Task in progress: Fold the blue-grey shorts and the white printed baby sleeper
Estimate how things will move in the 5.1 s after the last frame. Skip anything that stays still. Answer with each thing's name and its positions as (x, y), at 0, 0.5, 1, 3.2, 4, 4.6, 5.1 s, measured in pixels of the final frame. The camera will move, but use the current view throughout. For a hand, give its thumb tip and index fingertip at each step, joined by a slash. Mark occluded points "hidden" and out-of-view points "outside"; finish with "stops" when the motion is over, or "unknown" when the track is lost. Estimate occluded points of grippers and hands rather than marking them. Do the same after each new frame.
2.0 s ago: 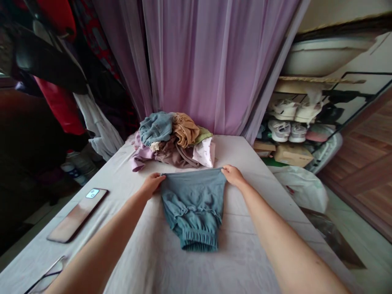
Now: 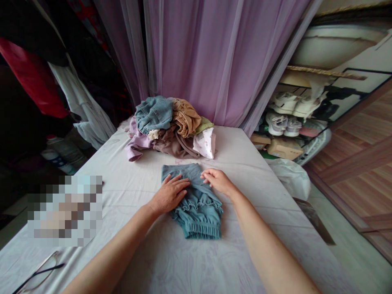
blue-grey shorts: (195, 203) (191, 200) (189, 181) (241, 152) (238, 137) (226, 135) (226, 143)
left hand: (185, 192)/(191, 185) (172, 226)/(185, 207) (177, 186)/(177, 184) (176, 174)/(178, 170) stops
right hand: (203, 176)/(199, 177) (227, 223)/(207, 209) (206, 184)/(202, 184) (243, 151)/(244, 155) (241, 138)/(246, 135) (227, 138)/(229, 137) (228, 144)/(229, 145)

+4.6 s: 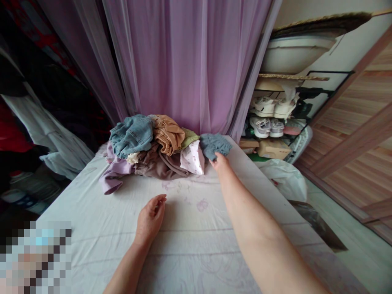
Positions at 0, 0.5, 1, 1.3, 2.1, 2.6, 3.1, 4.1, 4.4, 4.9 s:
blue-grey shorts: (214, 146) (216, 155) (213, 155) (210, 158) stops
white printed baby sleeper: (192, 158) (192, 158) (192, 158) (192, 158) (174, 149) (175, 181) (187, 205) (198, 216) (190, 217) (197, 223)
right hand: (216, 150)/(218, 148) (217, 156)/(219, 156) (206, 161)/(209, 160) (207, 165)/(208, 168) (178, 135)/(180, 138) (192, 129)/(193, 132) (242, 188)/(241, 188) (245, 207)/(236, 206) (244, 206)/(236, 205) (244, 207)/(238, 198)

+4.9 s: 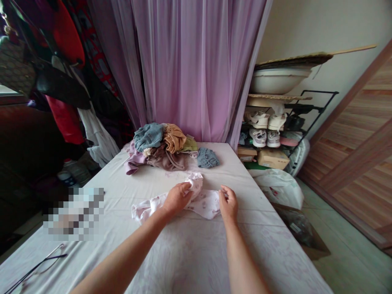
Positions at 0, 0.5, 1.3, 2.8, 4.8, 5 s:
white printed baby sleeper: (187, 201) (183, 200) (193, 203) (193, 203) (179, 198) (180, 204)
left hand: (189, 193)/(191, 193) (194, 214)/(198, 211) (192, 170)/(193, 168) (199, 167)/(202, 164) (134, 194)/(140, 195) (133, 197)/(145, 196)
right hand: (221, 190)/(220, 187) (213, 191)/(209, 195) (209, 168)/(211, 162) (210, 167)/(205, 165) (230, 205)/(230, 202) (238, 204)/(232, 202)

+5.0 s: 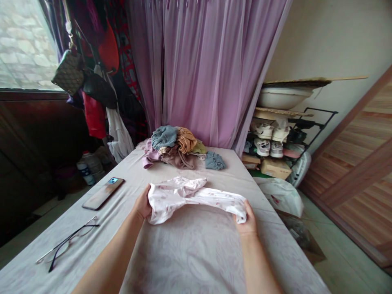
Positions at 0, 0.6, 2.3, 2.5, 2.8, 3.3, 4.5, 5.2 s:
white printed baby sleeper: (190, 197) (184, 201) (186, 183) (191, 185) (194, 195) (195, 195) (197, 195) (197, 200)
left hand: (153, 185)/(162, 185) (151, 184)/(160, 185) (139, 186)/(145, 182) (141, 185)/(145, 182) (146, 175)/(135, 173) (171, 164)/(167, 163) (157, 183)/(156, 181) (167, 174)/(165, 167)
right hand: (243, 200)/(237, 198) (201, 183)/(200, 176) unknown

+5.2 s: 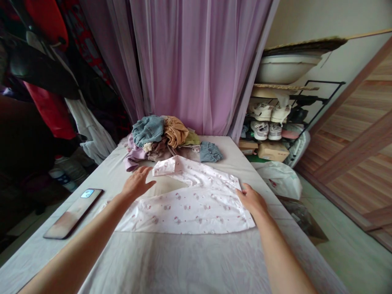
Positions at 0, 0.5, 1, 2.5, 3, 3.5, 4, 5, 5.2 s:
white printed baby sleeper: (195, 198) (194, 195) (193, 194) (192, 187) (189, 192) (190, 192) (194, 193) stops
left hand: (155, 178)/(151, 170) (152, 155)/(153, 159) (149, 161)/(146, 154) (181, 185)/(183, 183) (182, 185)/(181, 184) (178, 182)/(176, 185) (198, 232)/(198, 215) (182, 196)/(182, 198) (185, 191)/(179, 200)
right hand: (237, 190)/(241, 185) (232, 174)/(233, 174) (231, 172)/(233, 171) (191, 195)/(184, 194) (194, 197)/(186, 197) (194, 195)/(186, 193) (236, 210)/(229, 208) (226, 197)/(220, 192) (210, 200)/(207, 190)

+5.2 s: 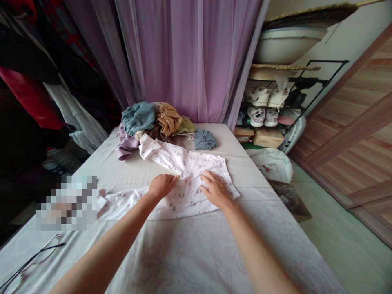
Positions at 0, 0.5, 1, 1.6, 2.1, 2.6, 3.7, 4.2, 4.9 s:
left hand: (177, 177)/(172, 186) (184, 175)/(182, 179) (179, 175)/(175, 174) (169, 186)/(163, 187) (162, 182)/(153, 188) (181, 199)/(185, 193) (187, 194)/(191, 192) (185, 194)/(183, 180) (184, 193)/(183, 180)
right hand: (202, 185)/(200, 176) (201, 187)/(199, 178) (201, 186)/(202, 177) (201, 186)/(202, 177) (201, 186)/(203, 177) (204, 182)/(202, 174) (198, 192)/(192, 185) (214, 189)/(214, 179) (223, 175)/(226, 176)

